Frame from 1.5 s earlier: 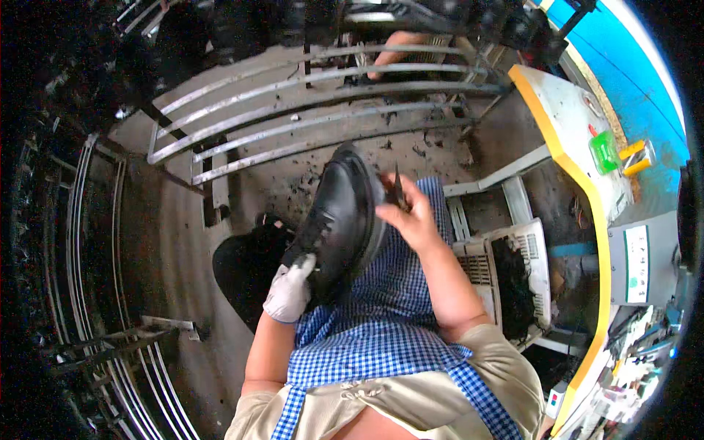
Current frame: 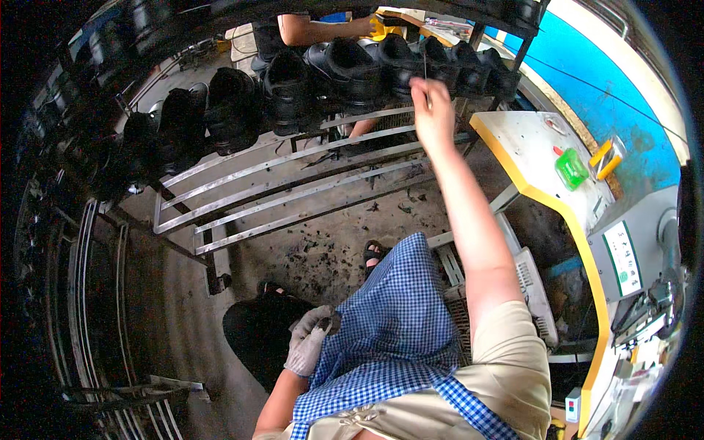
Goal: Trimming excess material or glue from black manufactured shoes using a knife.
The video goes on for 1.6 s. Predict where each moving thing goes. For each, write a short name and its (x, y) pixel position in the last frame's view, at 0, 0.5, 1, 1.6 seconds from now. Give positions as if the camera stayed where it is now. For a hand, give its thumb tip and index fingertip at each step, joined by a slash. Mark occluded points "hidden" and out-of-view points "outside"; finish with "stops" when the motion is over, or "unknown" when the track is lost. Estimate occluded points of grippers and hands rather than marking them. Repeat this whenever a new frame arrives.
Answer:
black leather shoe: (400, 64) (396, 59) (412, 152) (301, 261)
small trimming knife: (425, 68) (433, 46) (424, 135) (392, 288)
left hand: (328, 322)/(330, 312) (330, 325)/(333, 314) (331, 319)/(332, 302) (309, 298)/(310, 272)
right hand: (414, 89)/(416, 84) (422, 53)/(423, 63) (419, 248)/(443, 239) (369, 297)/(377, 265)

